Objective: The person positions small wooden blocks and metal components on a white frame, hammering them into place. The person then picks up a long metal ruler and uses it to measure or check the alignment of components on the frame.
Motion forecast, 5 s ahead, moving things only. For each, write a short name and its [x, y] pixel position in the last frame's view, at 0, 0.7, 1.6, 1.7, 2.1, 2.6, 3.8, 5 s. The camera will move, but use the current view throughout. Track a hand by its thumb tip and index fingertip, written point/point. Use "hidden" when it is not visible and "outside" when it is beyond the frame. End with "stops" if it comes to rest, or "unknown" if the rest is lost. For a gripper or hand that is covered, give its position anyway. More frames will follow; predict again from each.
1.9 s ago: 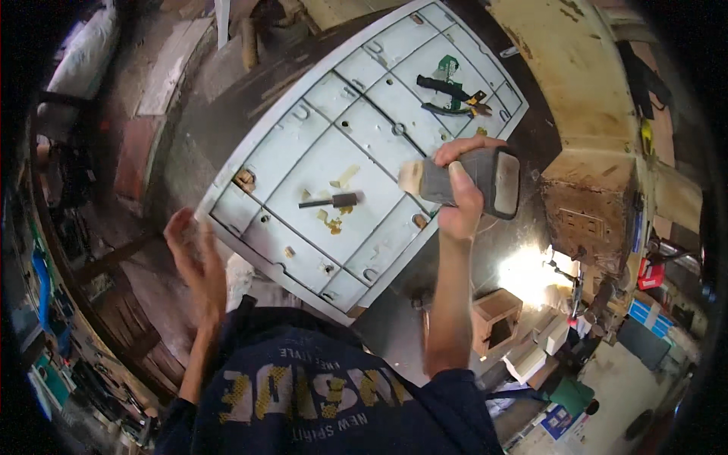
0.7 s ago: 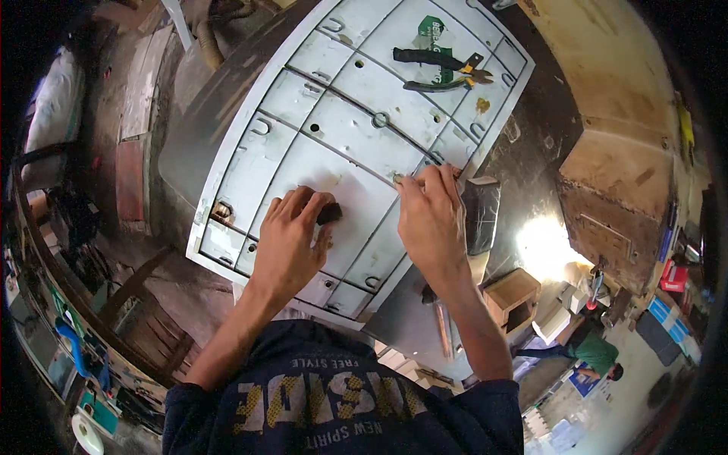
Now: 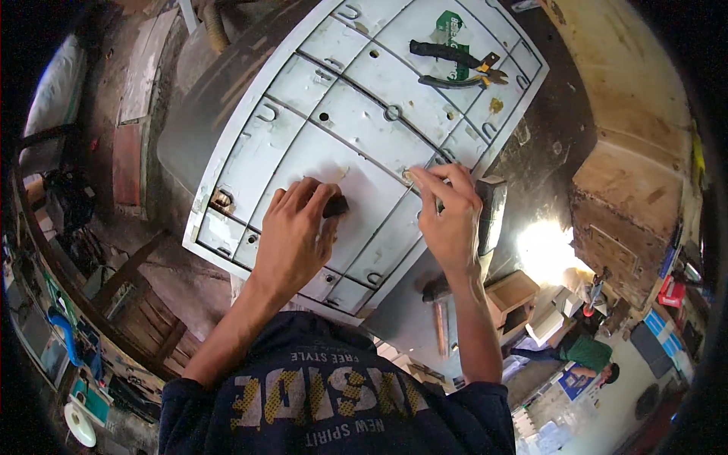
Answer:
wooden block wrapped in dark tape: [493, 222] [542, 278] [500, 191] [498, 208] stops
metal punch: [333, 206] [335, 207] [385, 158] [391, 153] [403, 160] [417, 185] [404, 170] [318, 198]
wooden-handled hammer: [440, 316] [440, 316] [440, 316] [440, 316] [446, 315] [458, 317] [459, 264] [433, 267]
left hand: [331, 221]/[334, 195] [334, 216]/[334, 191] [377, 156]/[371, 139] [385, 155]/[377, 138] [394, 161]/[391, 146] [401, 187]/[418, 170] [393, 181]/[401, 162] [236, 242]/[231, 212]
right hand: [426, 184]/[420, 169] [533, 307]/[564, 241] [478, 177]/[519, 174] [485, 203]/[536, 202] [438, 306]/[454, 301] [453, 325]/[462, 313] [446, 292]/[473, 265] [445, 305]/[449, 298]

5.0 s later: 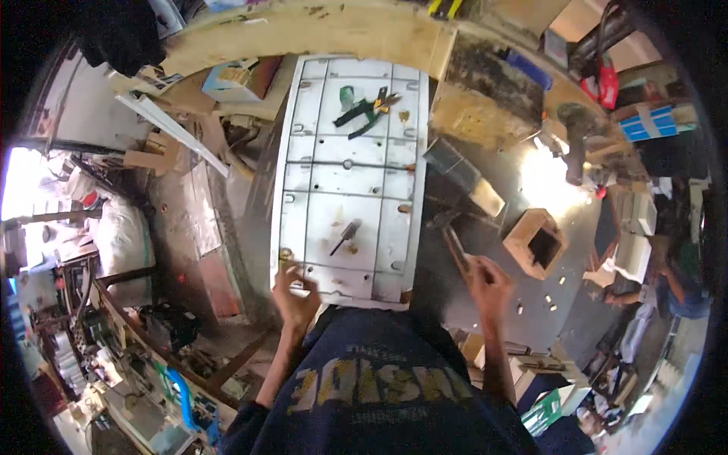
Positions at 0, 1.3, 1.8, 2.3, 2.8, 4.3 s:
wooden-handled hammer: [456, 247] [471, 270] stops
small wooden dowel: [286, 257] [434, 284] [456, 347] [467, 382] hidden hidden
left hand: [306, 281]/[296, 262] [436, 291]/[435, 281] [475, 286]/[463, 287] [463, 393]/[454, 379] outside outside
right hand: [470, 266]/[472, 260] [455, 304]/[439, 293] [419, 369]/[436, 361] outside outside outside

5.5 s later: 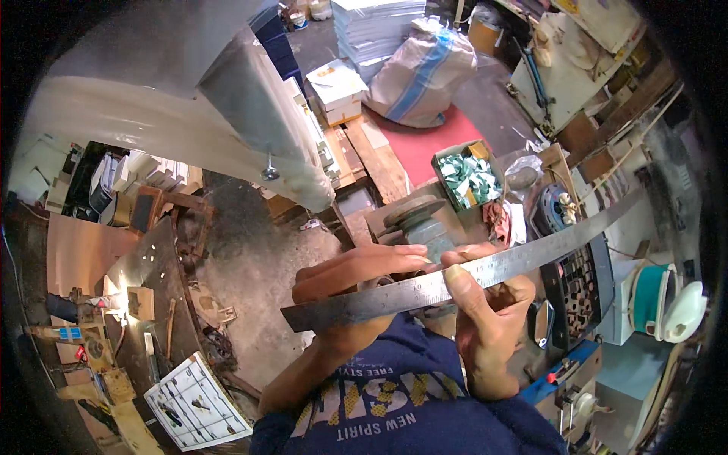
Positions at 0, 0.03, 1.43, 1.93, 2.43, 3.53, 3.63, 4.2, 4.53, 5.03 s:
wooden block wrapped in dark tape: [151, 358] [151, 358] [151, 358] [151, 358] [151, 358] [151, 358] [151, 358] [148, 414] [181, 441] [159, 377]
long metal ruler: [478, 274] [477, 274] [525, 258] [476, 338] hidden hidden hidden hidden hidden hidden
small wooden dowel: [431, 267] [431, 267] hidden hidden hidden [210, 423] [205, 425] hidden hidden hidden
left hand: [419, 270]/[419, 256] [419, 270]/[419, 256] [316, 262]/[316, 245] [271, 297]/[272, 291] [226, 397]/[223, 394] [219, 426]/[207, 424] [216, 426]/[203, 428] outside outside/[262, 451] outside
right hand: [452, 274]/[458, 255] [452, 275]/[458, 254] [491, 304]/[493, 301] [457, 231]/[450, 216] [218, 356]/[214, 345] [157, 359]/[149, 364] [161, 352]/[150, 359] [135, 419]/[133, 418] [185, 448]/[178, 446] [175, 395]/[166, 395]

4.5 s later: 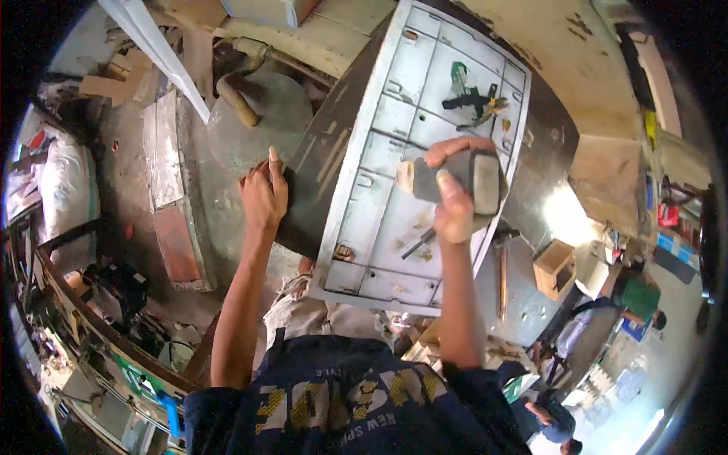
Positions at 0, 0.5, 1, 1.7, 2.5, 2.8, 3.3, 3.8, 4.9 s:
wooden block wrapped in dark tape: [453, 182] [522, 182] [528, 199] [528, 199] [528, 199] [528, 199] [528, 199] [528, 199] [557, 211]
small wooden dowel: hidden hidden [542, 324] [543, 317] [509, 262] [429, 192] [406, 175] stops
left hand: [271, 152]/[275, 165] [257, 150]/[253, 151] [232, 144]/[231, 142] [229, 126]/[227, 134] [237, 147]/[226, 159] [266, 156]/[261, 167] [275, 156]/[272, 174] [277, 155]/[273, 174] [273, 157]/[269, 169]
right hand: [436, 170]/[458, 142] [486, 171]/[503, 152] [503, 332]/[511, 329] [534, 314]/[541, 313] [500, 262]/[500, 249] [422, 190]/[426, 179] [410, 178]/[408, 169] [409, 175]/[404, 174] [542, 224]/[568, 194]

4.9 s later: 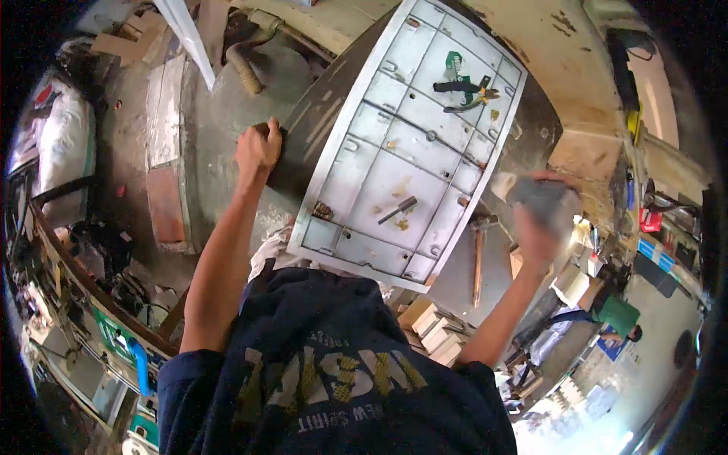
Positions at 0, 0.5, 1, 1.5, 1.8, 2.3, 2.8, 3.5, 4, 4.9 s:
wooden block wrapped in dark tape: [537, 198] [450, 146] [491, 151] [476, 139] [506, 183] [523, 192] stops
metal punch: [399, 209] [399, 209] [399, 209] [399, 209] [410, 205] [382, 127] [380, 128] [387, 139] [393, 134] [385, 136]
wooden-handled hammer: [478, 259] [478, 259] [478, 259] [478, 259] [478, 259] [478, 249] [477, 247] [487, 257] [435, 191] [419, 190]
left hand: [275, 119]/[269, 131] [280, 117]/[275, 130] [281, 117]/[276, 131] [266, 113]/[257, 116] [417, 205]/[410, 189] [383, 128]/[378, 119] [384, 133]/[383, 124] [386, 143]/[390, 130] [390, 145]/[388, 110] [386, 147]/[391, 112]
right hand: [519, 206]/[547, 180] [432, 154]/[451, 118] [538, 174]/[532, 128] [466, 121]/[481, 112] [495, 183]/[507, 165] [470, 261]/[484, 249] [468, 259]/[481, 250] [482, 263]/[481, 265] [427, 212]/[441, 210] [414, 211]/[430, 206]

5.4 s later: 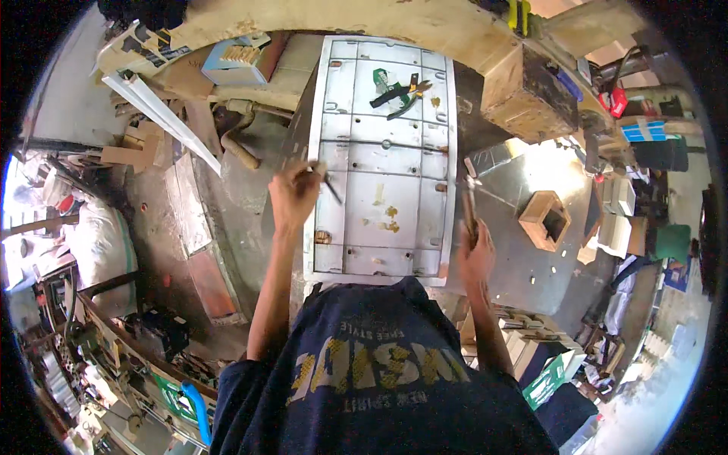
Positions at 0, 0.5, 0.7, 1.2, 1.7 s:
metal punch: [326, 182] [366, 202] stops
wooden-handled hammer: [470, 214] [477, 238] stops
left hand: [321, 171]/[318, 166] [350, 203]/[349, 186] [288, 296]/[283, 302] [349, 340]/[345, 323] [343, 287]/[347, 273]
right hand: [463, 231]/[476, 221] [461, 283]/[461, 280] [443, 341]/[445, 338] [439, 350]/[430, 325] [436, 323]/[435, 307]

